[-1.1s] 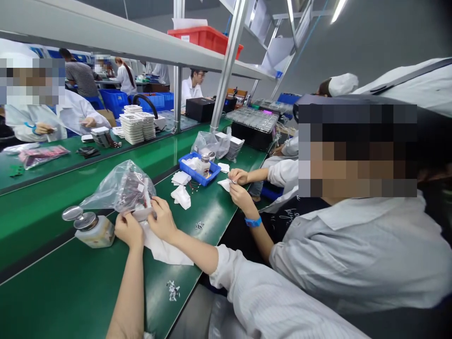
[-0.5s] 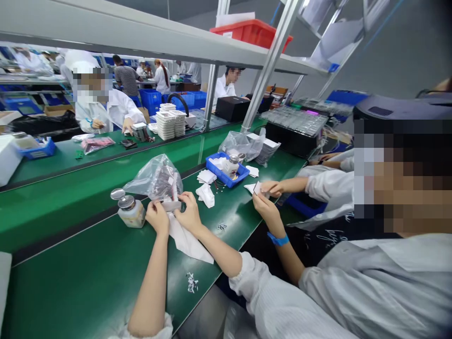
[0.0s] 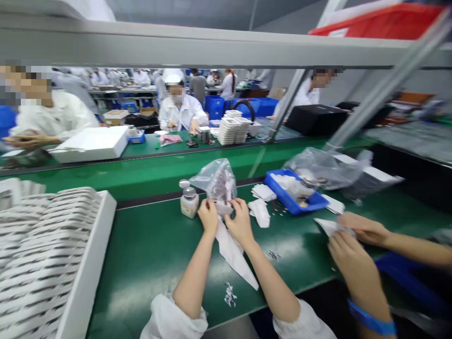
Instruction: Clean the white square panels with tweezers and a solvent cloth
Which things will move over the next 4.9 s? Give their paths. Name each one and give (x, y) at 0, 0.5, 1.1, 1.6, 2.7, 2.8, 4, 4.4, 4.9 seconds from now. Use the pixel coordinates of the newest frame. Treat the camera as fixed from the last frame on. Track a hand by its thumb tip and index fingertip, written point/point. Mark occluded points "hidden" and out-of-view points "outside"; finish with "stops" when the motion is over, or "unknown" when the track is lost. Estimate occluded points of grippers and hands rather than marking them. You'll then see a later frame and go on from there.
stack of white square panels with red and black wires: (223, 207) (225, 203) (223, 205) (220, 207) (220, 206) (219, 207) (221, 206) (223, 208) (218, 216)
left hand: (214, 197)/(211, 195) (220, 203)/(213, 194) (221, 199)/(217, 193) (218, 189)/(214, 185) (207, 193)/(204, 192) (207, 195)/(206, 193) (223, 214)/(218, 203) (226, 215)/(219, 204) (223, 212)/(218, 203)
right hand: (229, 212)/(228, 202) (224, 207)/(227, 208) (222, 199)/(222, 196) (224, 196)/(219, 194) (224, 195)/(226, 192) (222, 195)/(225, 192) (225, 200)/(227, 201) (228, 197)/(229, 200) (223, 217)/(220, 214)

